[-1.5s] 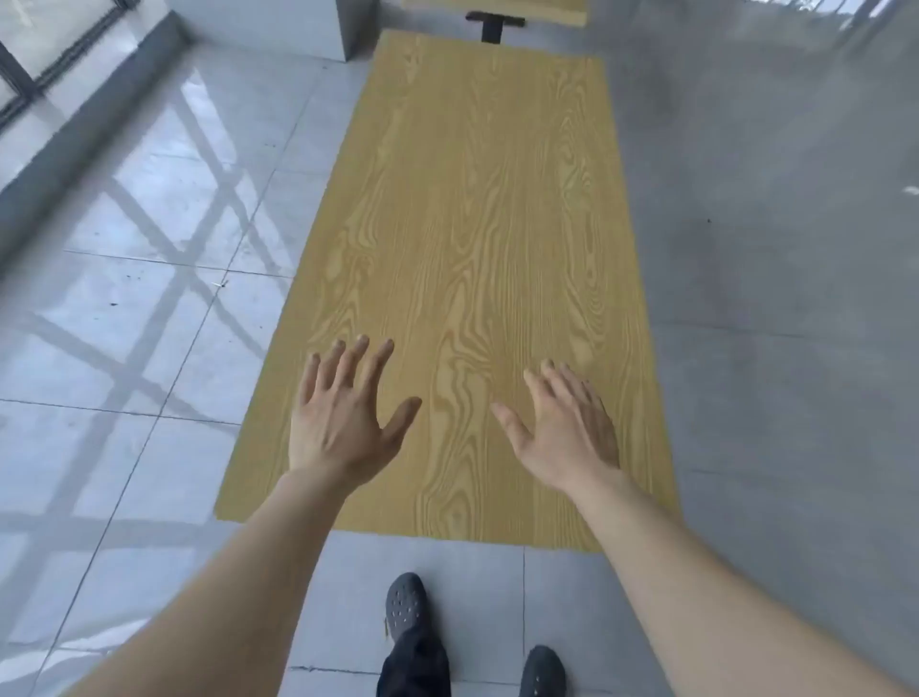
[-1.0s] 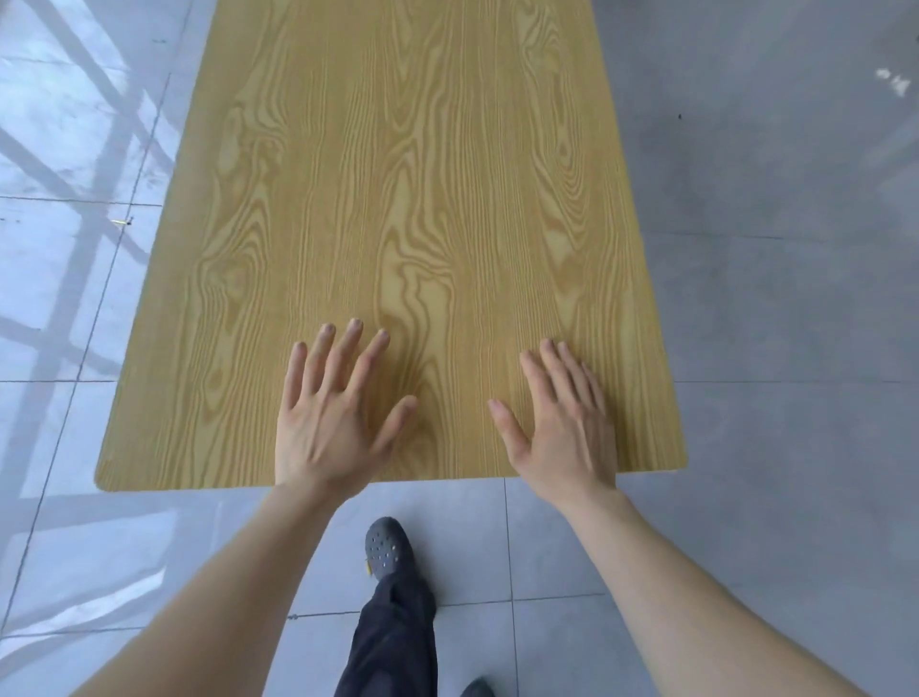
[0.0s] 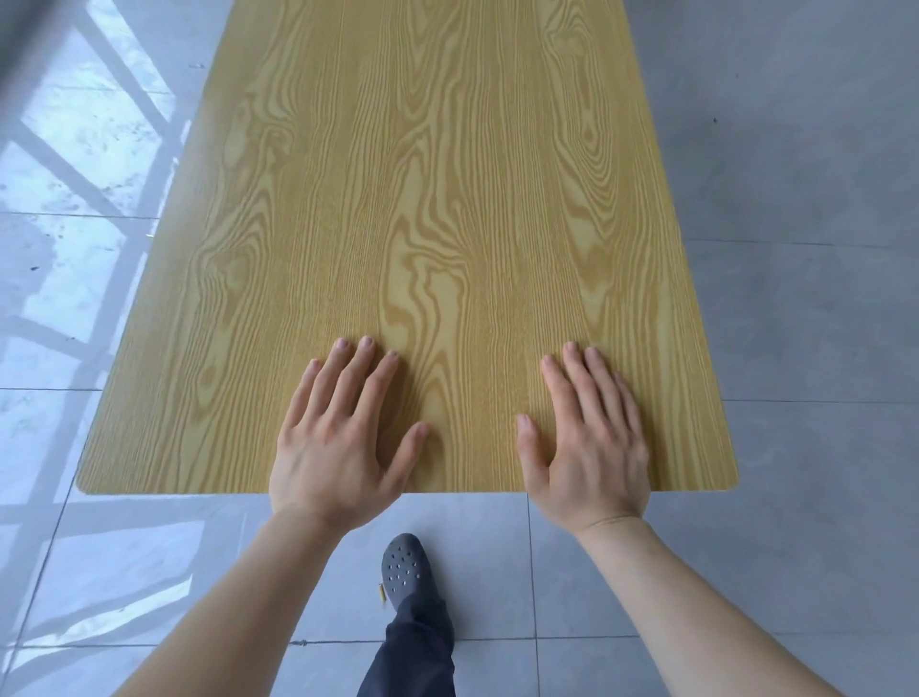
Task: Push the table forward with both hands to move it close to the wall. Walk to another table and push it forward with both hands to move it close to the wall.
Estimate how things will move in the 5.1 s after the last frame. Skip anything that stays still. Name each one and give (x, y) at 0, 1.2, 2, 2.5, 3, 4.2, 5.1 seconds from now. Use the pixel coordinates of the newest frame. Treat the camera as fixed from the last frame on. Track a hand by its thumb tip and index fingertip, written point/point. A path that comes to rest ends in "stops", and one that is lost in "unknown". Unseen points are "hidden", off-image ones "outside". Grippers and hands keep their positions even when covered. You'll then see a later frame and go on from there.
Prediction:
wood-grain rectangular table: (424, 151) (421, 65) (420, 14) outside (395, 47) stops
left hand: (416, 418)/(380, 355) (416, 289)/(387, 239) (418, 199)/(391, 159) (417, 197)/(391, 160) (506, 159)/(478, 138) outside outside
right hand: (532, 411)/(560, 356) (518, 285)/(543, 243) (508, 197)/(531, 165) (507, 198)/(529, 168) (566, 178)/(582, 164) outside outside

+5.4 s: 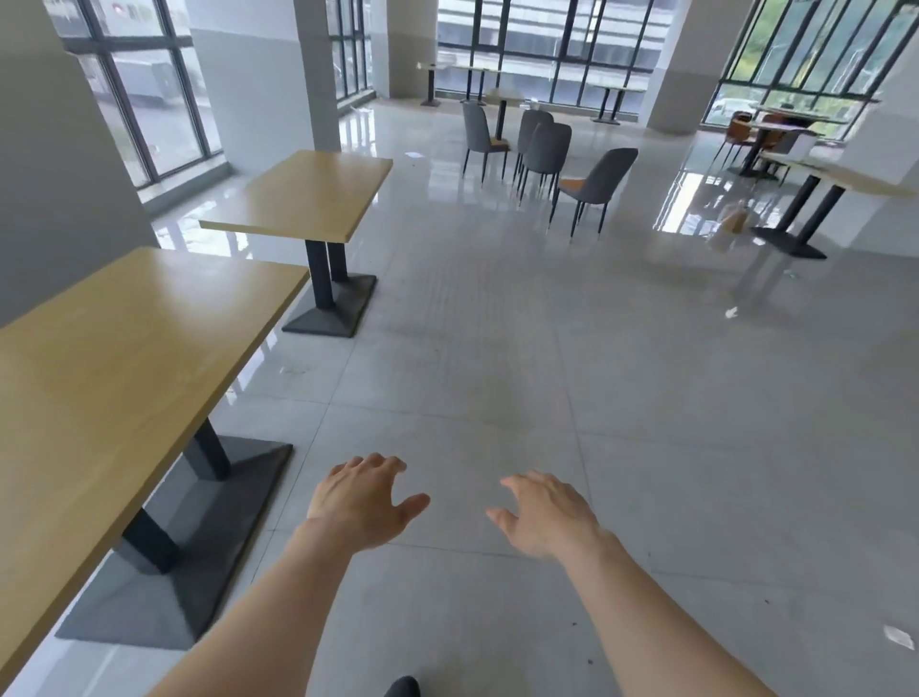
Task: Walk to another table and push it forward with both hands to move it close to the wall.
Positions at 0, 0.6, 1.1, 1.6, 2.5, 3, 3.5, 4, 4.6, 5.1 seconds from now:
wood-grain rectangular table: (309, 191) (309, 191) (309, 191) (309, 191) (309, 191) (309, 191) (309, 191) (309, 191) (309, 191) (325, 216)
left hand: (428, 493)/(405, 461) (455, 278)/(440, 272) (473, 210)/(461, 208) (460, 170)/(450, 171) (432, 137)/(423, 139) (404, 120)/(396, 123) (368, 117)/(358, 122) (336, 137)/(330, 145) (356, 150)/(358, 158) (357, 161)/(360, 167)
right hand: (491, 508)/(506, 480) (484, 283)/(492, 281) (495, 215)/(501, 218) (477, 171)/(481, 175) (447, 139)/(448, 142) (416, 121)/(417, 124) (377, 118)/(373, 121) (333, 132)/(325, 136) (346, 151)/(339, 155) (344, 160)/(336, 163)

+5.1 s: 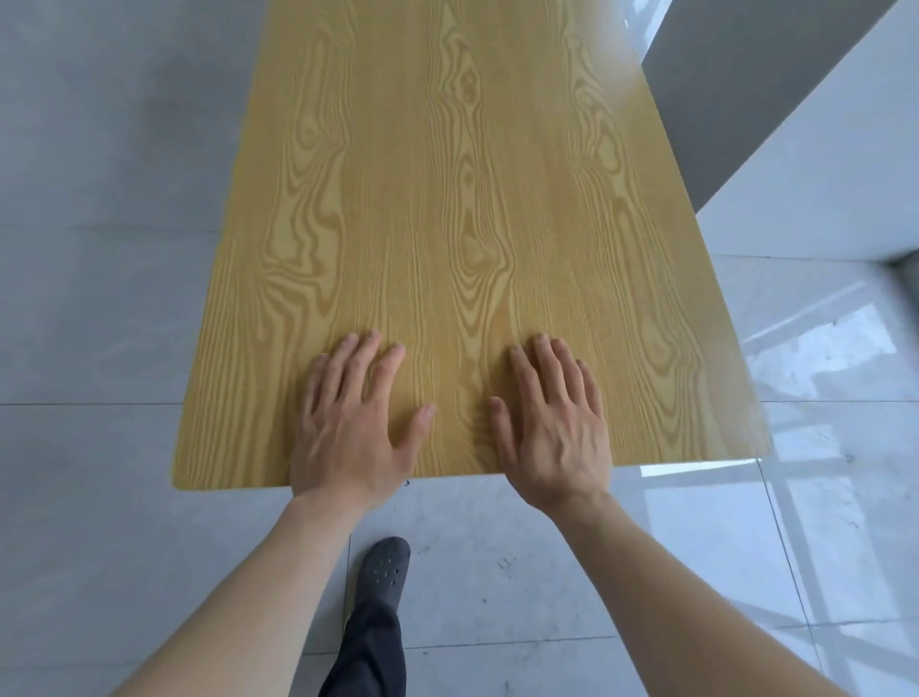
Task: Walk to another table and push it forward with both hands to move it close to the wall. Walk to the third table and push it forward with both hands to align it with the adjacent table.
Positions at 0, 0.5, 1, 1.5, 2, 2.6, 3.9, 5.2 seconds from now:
wood-grain rectangular table: (459, 180) (458, 162) (457, 123) (458, 92) (456, 85) (461, 98) (562, 129) (562, 129)
left hand: (423, 401)/(392, 348) (413, 362)/(383, 312) (406, 274)/(380, 236) (405, 204)/(380, 172) (405, 191)/(380, 160) (408, 194)/(382, 164) outside outside
right hand: (500, 396)/(524, 350) (489, 362)/(514, 317) (476, 280)/(500, 242) (468, 214)/(492, 180) (467, 199)/(490, 170) (466, 201)/(489, 171) outside outside

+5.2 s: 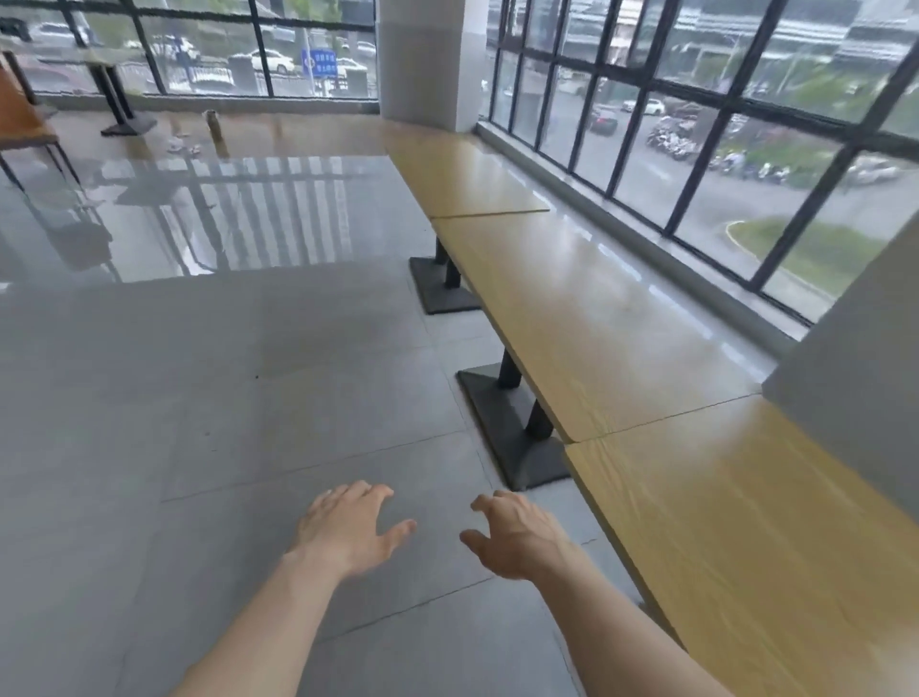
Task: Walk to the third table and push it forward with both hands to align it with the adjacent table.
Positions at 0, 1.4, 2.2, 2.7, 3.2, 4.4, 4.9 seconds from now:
wood-grain rectangular table: (768, 560) (846, 684) (850, 694) outside outside (790, 623) (805, 613)
left hand: (413, 517)/(390, 485) (636, 500)/(650, 486) (652, 496)/(667, 484) (734, 448)/(745, 436) (813, 431)/(823, 421) (822, 438)/(803, 432) (817, 433)/(817, 428)
right hand: (462, 528)/(475, 499) (661, 535)/(695, 545) (672, 527)/(708, 544) (778, 496)/(807, 519) (848, 462)/(884, 482) (845, 456)/(857, 484) (836, 454)/(872, 469)

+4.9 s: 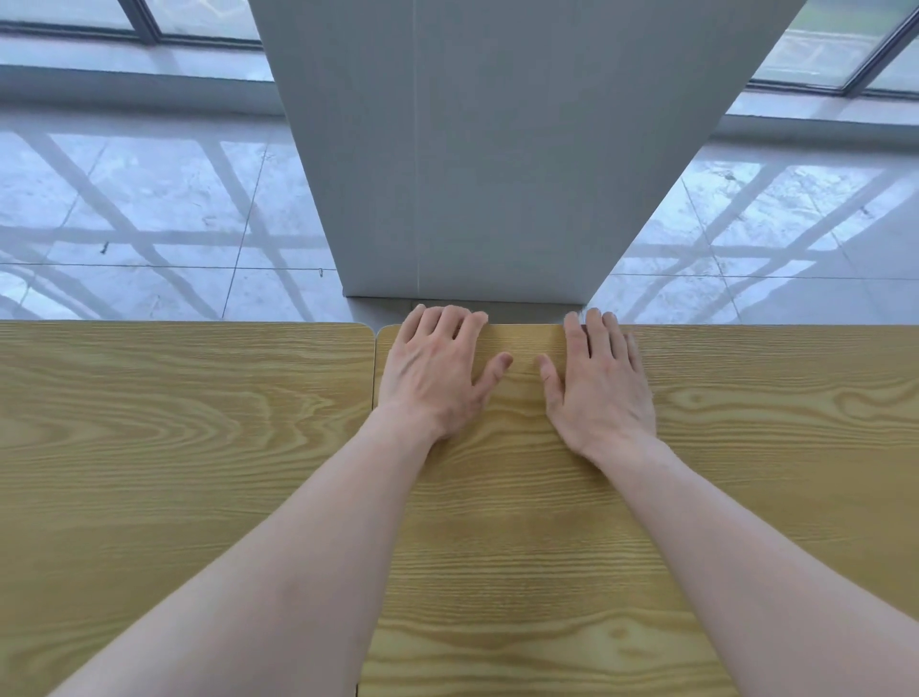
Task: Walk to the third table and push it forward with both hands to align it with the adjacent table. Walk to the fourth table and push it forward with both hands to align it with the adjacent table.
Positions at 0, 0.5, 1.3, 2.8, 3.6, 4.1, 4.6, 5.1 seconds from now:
wood-grain rectangular table: (661, 525) (749, 608) (749, 608) (749, 608) hidden hidden hidden hidden
left hand: (503, 352)/(477, 320) (446, 531)/(414, 454) outside unknown
right hand: (546, 355)/(577, 315) (539, 548)/(564, 474) outside unknown

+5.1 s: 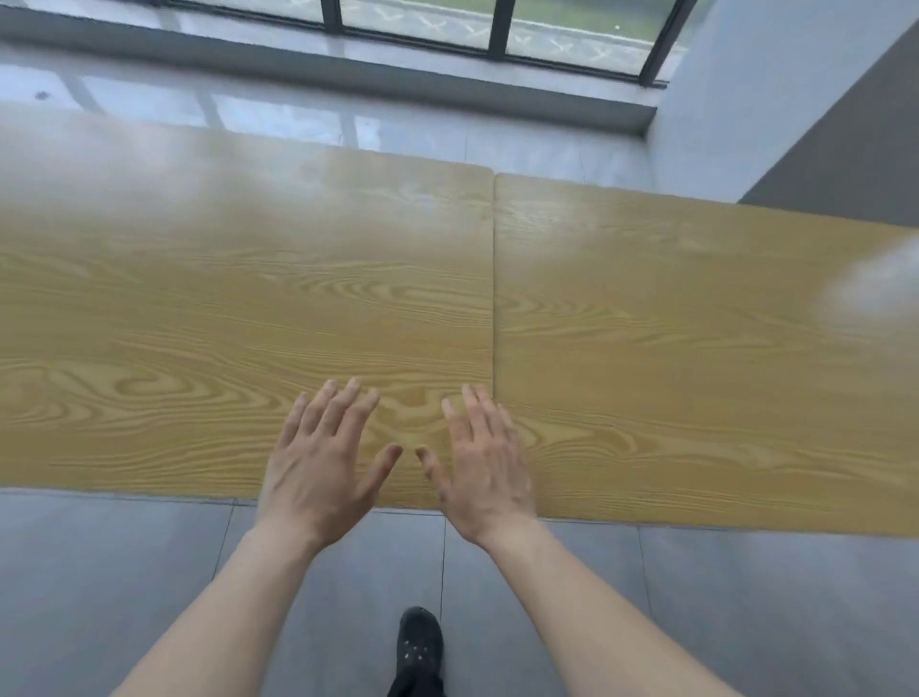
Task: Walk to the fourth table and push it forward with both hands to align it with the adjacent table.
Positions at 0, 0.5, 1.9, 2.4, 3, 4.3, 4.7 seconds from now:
wood-grain rectangular table: (215, 302) (300, 305) (276, 302) (290, 219) (345, 229) stops
left hand: (395, 441)/(374, 390) (389, 418)/(377, 368) (390, 400)/(377, 359) (401, 188)/(388, 170) (417, 163)/(400, 170) (418, 169)/(396, 175) (419, 169)/(397, 177)
right hand: (423, 440)/(450, 393) (407, 415)/(434, 376) (423, 390)/(445, 361) (446, 213)/(470, 193) (431, 166)/(451, 165) (432, 168)/(453, 176) (433, 169)/(452, 178)

